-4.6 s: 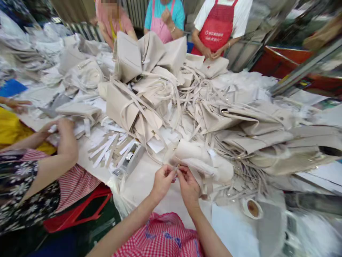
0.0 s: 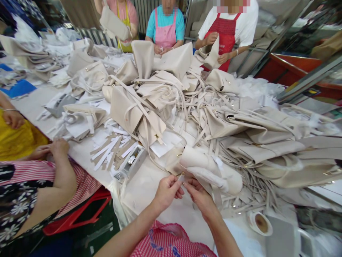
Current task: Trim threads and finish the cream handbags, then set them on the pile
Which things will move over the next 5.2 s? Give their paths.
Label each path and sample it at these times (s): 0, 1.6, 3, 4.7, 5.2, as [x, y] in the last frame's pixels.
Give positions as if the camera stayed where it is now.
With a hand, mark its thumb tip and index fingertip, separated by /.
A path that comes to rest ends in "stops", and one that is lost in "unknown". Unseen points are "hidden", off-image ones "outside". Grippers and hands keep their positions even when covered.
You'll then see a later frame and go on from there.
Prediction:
left hand: [184, 180]/[180, 186] [184, 180]/[178, 185] [175, 183]/[174, 183] [180, 180]/[177, 178] [185, 179]/[180, 185]

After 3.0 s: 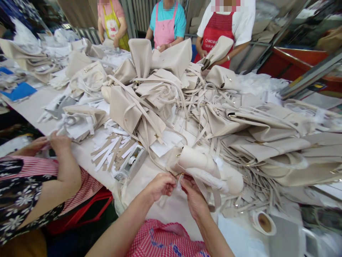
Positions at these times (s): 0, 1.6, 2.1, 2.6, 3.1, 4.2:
left hand: [176, 183]/[174, 183] [180, 181]/[177, 178] [185, 180]/[180, 186] [186, 184]/[179, 185] [187, 185]/[179, 185] [184, 183]/[181, 186]
right hand: [181, 179]/[182, 175] [190, 177]/[189, 175] unknown

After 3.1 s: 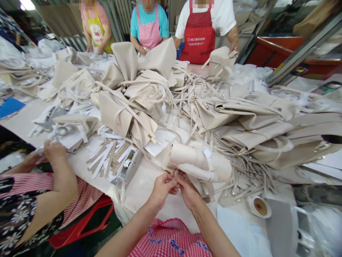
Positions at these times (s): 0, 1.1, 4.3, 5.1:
cream handbag with white-wrapped straps: [199, 163] [198, 162] [186, 151] [197, 161]
left hand: [180, 181]/[174, 182] [177, 180]/[175, 182] [183, 174]/[175, 170] [174, 175]/[176, 181]
right hand: [177, 175]/[176, 173] [177, 171]/[177, 173] outside [174, 172]/[176, 178]

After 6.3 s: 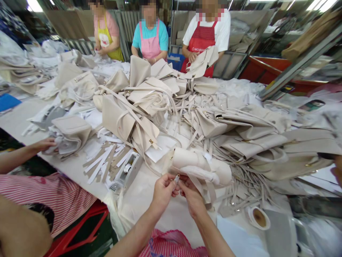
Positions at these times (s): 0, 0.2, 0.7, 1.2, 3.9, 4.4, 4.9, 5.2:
cream handbag with white-wrapped straps: [200, 168] [200, 167] [202, 168] [203, 170] [169, 61] stops
cream handbag with gold buckle flap: hidden [292, 166] [292, 166] [292, 166] [292, 166] [292, 166] [292, 166] [262, 191]
left hand: [178, 182]/[177, 180] [179, 182]/[177, 180] [178, 181]/[170, 178] [178, 181]/[171, 178] [186, 211]/[185, 207] [172, 170]/[170, 166] [157, 198]/[170, 192] [170, 190]/[174, 182]
right hand: [177, 178]/[177, 177] [177, 177]/[178, 177] [180, 180]/[176, 180] [182, 179]/[176, 178] [254, 220]/[244, 221] [223, 226]/[213, 221] [211, 228]/[208, 222] [264, 207]/[279, 205]

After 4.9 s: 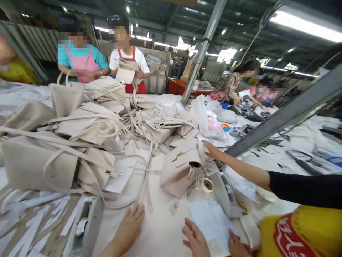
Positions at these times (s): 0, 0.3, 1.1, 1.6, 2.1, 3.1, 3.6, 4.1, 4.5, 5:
cream handbag with gold buckle flap: [182, 168] [196, 171] [178, 168] [167, 181] [168, 183] [185, 206] [182, 213] [182, 207] [174, 212] [177, 211]
left hand: [135, 237]/[148, 218] [146, 216]/[148, 203] [174, 175]/[172, 171] [154, 173]/[154, 171] [155, 177]/[155, 173] [172, 202]/[175, 201] [183, 207]/[179, 215] [182, 204]/[176, 219] [166, 198]/[165, 208] [179, 204]/[178, 205]
right hand: [187, 223]/[185, 220] [205, 180]/[212, 173] [170, 187]/[174, 172] [164, 217]/[159, 205] [167, 198]/[165, 193] [205, 214]/[197, 199] [202, 206]/[203, 206] [196, 222]/[178, 223] [188, 212]/[188, 202] [188, 214]/[185, 212]

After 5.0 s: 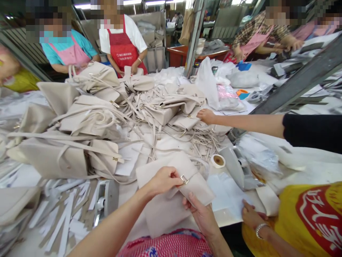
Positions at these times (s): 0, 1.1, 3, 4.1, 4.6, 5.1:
cream handbag with gold buckle flap: [174, 191] [178, 195] [186, 190] [168, 190] [169, 192] [172, 192]
left hand: [181, 183]/[180, 184] [183, 168]/[191, 163] [177, 185]/[186, 188] [152, 179]/[164, 183] [152, 189]/[160, 190] [178, 209]/[160, 195]
right hand: [190, 191]/[188, 189] [209, 187]/[208, 181] unknown

